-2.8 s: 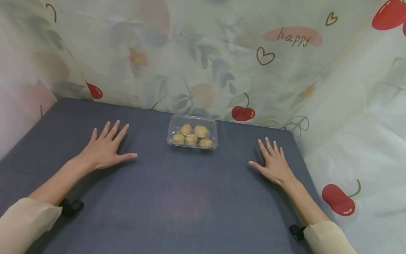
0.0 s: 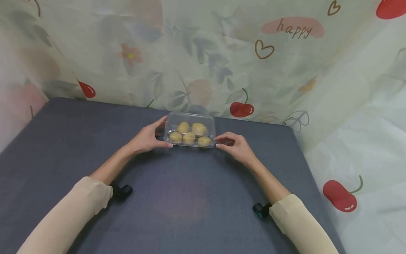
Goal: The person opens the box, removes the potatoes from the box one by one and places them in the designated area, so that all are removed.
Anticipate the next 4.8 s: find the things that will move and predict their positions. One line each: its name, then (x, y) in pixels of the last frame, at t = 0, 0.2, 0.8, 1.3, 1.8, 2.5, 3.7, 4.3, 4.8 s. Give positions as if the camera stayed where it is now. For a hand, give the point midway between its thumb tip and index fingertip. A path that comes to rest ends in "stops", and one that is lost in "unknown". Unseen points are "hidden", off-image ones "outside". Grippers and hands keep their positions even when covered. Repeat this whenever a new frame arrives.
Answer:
right hand: (216, 142) (215, 143) (212, 144) (212, 144) (212, 144) (213, 142) (216, 134) (219, 118) (221, 109)

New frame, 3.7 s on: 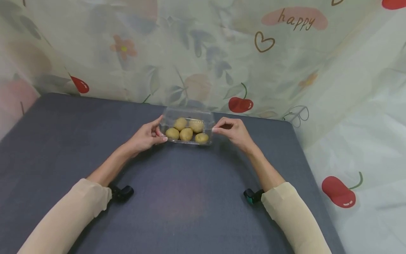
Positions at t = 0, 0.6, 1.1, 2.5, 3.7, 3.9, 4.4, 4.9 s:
right hand: (213, 131) (217, 114) (219, 105) (220, 87) (214, 104) (212, 107) (206, 114) (202, 120)

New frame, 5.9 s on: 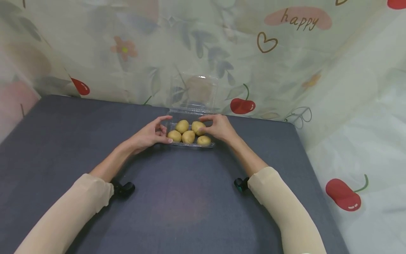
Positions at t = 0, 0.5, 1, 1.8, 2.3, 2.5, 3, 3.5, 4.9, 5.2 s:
small yellow potato: (199, 128) (199, 128) (199, 128) (199, 125) (205, 122) (207, 121) (215, 121) (224, 122) (240, 119) (242, 120)
right hand: (199, 125) (198, 128) (198, 127) (198, 124) (203, 122) (206, 121) (213, 121) (222, 122) (238, 118) (239, 119)

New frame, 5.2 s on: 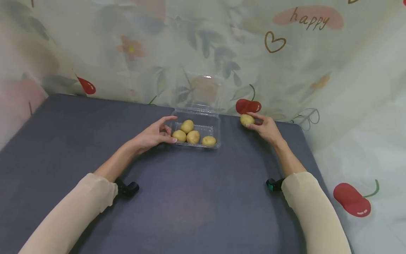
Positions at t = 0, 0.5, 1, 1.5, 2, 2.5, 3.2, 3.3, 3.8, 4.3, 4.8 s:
right hand: (245, 120) (248, 120) (248, 120) (251, 118) (251, 118) (243, 119) (237, 124) (235, 126) (226, 130) (218, 134) (211, 138)

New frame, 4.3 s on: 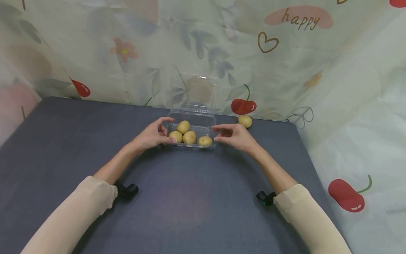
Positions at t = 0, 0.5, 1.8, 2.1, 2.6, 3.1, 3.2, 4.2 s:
small yellow potato: (205, 141) (205, 141) (202, 137) (204, 136) (210, 130) (220, 127) (221, 127) (242, 124)
right hand: (214, 134) (207, 138) (201, 137) (203, 135) (209, 130) (218, 127) (220, 127) (239, 123)

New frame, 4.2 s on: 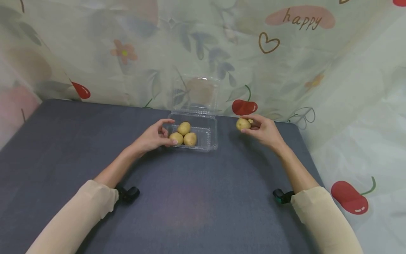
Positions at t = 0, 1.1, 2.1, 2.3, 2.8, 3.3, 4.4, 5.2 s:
small yellow potato: (243, 125) (260, 121) stops
right hand: (240, 124) (256, 120) (256, 122) (257, 121) (258, 119) (257, 118) (236, 121) (217, 126)

